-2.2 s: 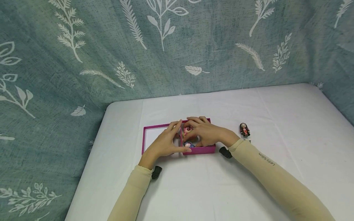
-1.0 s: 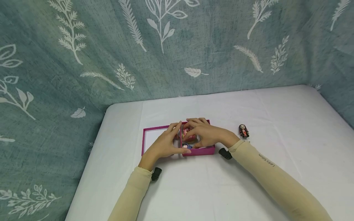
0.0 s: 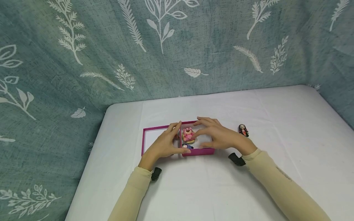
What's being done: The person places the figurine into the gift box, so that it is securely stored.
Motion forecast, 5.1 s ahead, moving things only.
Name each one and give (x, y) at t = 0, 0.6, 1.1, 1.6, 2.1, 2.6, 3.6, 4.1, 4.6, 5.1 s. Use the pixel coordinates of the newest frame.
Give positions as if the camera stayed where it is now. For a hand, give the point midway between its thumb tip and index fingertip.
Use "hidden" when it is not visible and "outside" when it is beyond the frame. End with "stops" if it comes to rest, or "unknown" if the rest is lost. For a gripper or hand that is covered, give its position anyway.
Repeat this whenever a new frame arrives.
right hand: (199, 142) (216, 139) (226, 130) (236, 126) (236, 129) (241, 130) (242, 130) (242, 128) (240, 128) (238, 129)

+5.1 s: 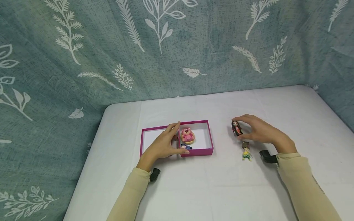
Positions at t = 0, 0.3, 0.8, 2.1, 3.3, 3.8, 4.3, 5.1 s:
black-haired figurine in dark robe: (237, 128) (235, 128) (232, 130) (218, 136) (214, 135) (204, 133) (200, 134) (199, 134)
right hand: (237, 129) (236, 129) (232, 130) (219, 136) (216, 135) (207, 134) (202, 134) (200, 134)

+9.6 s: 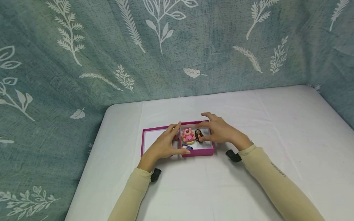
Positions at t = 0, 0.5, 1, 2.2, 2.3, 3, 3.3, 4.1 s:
right hand: (202, 133) (206, 132) (219, 131) (240, 144) (240, 145) (244, 147) (250, 151) (249, 151)

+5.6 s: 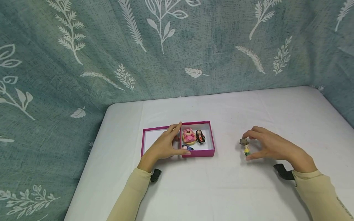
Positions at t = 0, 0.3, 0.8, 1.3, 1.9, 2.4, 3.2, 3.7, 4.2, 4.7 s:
yellow and green figurine with gray hair: (246, 147) (244, 147) (239, 148) (232, 147) (216, 141) (213, 140) (203, 138) stops
right hand: (245, 149) (243, 149) (239, 150) (233, 148) (218, 143) (214, 142) (205, 139) stops

